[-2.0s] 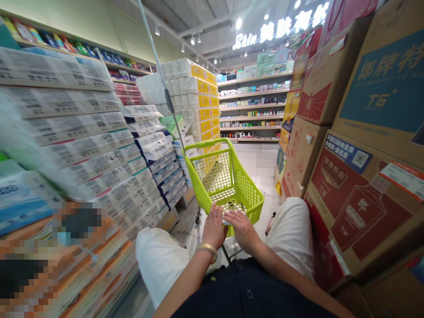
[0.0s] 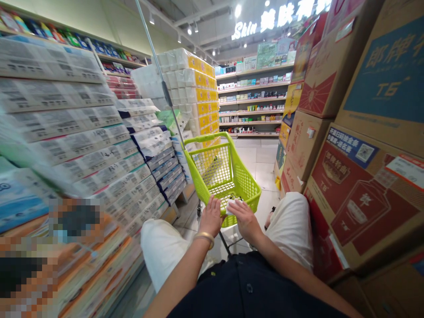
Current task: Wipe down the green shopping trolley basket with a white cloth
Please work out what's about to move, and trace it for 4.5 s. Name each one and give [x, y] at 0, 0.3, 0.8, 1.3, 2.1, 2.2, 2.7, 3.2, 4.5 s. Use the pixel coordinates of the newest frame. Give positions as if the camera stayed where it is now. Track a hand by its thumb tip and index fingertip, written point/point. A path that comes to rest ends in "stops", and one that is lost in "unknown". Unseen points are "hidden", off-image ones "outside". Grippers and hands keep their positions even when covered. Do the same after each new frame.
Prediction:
green shopping trolley: [221, 177] [221, 175] [221, 174] [221, 173] [219, 163] [219, 163] [218, 160] stops
white cloth: [231, 207] [249, 197] [248, 193] [247, 191] [222, 190] [230, 186] [228, 181] [229, 179] [223, 182]
left hand: [223, 215]/[222, 201] [222, 213]/[222, 200] [221, 210]/[221, 198] [219, 208]/[219, 196] [213, 197]/[215, 186] [213, 197]/[215, 185] [214, 191]/[214, 180] [215, 189]/[212, 178] [214, 187]/[212, 179]
right hand: [239, 213]/[227, 208] [252, 204]/[241, 198] [250, 201]/[240, 195] [249, 198]/[239, 192] [228, 196]/[219, 192] [235, 191]/[226, 186] [233, 186]/[226, 181] [233, 186]/[225, 180] [228, 187]/[221, 182]

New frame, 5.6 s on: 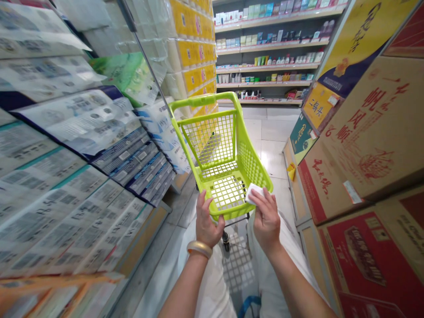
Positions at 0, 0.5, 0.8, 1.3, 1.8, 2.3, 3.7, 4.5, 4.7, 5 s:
white cloth: [254, 193] [254, 194] [231, 207] [229, 209] [236, 205] [235, 206] [244, 201] [237, 207] [260, 195] [227, 212]
right hand: [255, 209]/[244, 199] [255, 209]/[243, 199] [241, 219]/[226, 213] [239, 221]/[224, 214] [245, 217]/[231, 209] [243, 218]/[229, 210] [251, 216]/[238, 207] [246, 219]/[232, 212] [262, 209]/[251, 200] [236, 226]/[221, 220]

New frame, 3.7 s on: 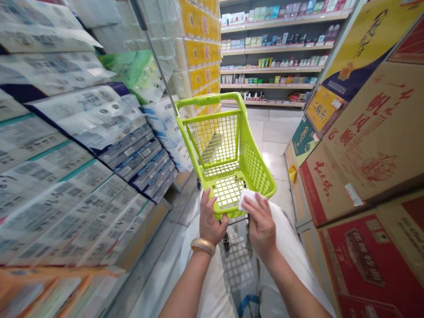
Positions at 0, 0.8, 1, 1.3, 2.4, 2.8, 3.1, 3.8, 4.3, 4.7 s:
white cloth: [247, 200] [240, 205] [263, 194] [230, 210] [234, 208] [228, 215] [255, 201] [230, 209] [228, 210] [241, 204]
right hand: [253, 214]/[241, 205] [249, 217]/[235, 210] [265, 208]/[254, 198] [239, 224]/[225, 217] [242, 221]/[228, 213] [229, 216]/[220, 205] [252, 203]/[245, 191] [237, 213]/[228, 202] [235, 215]/[226, 205] [243, 206]/[236, 194]

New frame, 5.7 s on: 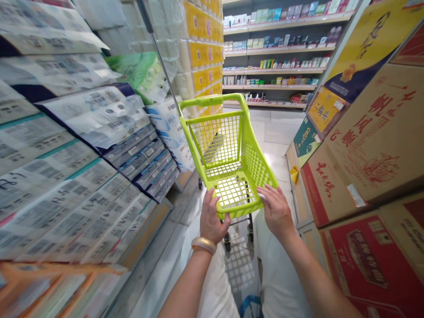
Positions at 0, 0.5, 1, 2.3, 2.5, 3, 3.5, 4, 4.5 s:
green shopping trolley: [227, 158] [226, 157] [229, 154] [246, 164] [249, 167] [253, 170] [257, 170] stops
white cloth: [262, 195] [252, 198] [225, 198] [219, 215] [240, 189] [223, 219] [228, 218] [232, 215] [236, 213]
left hand: [225, 212]/[221, 198] [216, 208]/[211, 189] [208, 200]/[202, 181] [208, 211]/[213, 208] [202, 213]/[209, 208] [203, 216]/[211, 210] [207, 218]/[214, 211] stops
right hand: [260, 198]/[253, 191] [252, 198]/[245, 194] [227, 200]/[219, 193] [224, 216]/[214, 212] [244, 200]/[233, 192] [230, 222]/[217, 217] [235, 221]/[221, 216] [237, 218]/[225, 212] [240, 216]/[229, 209]

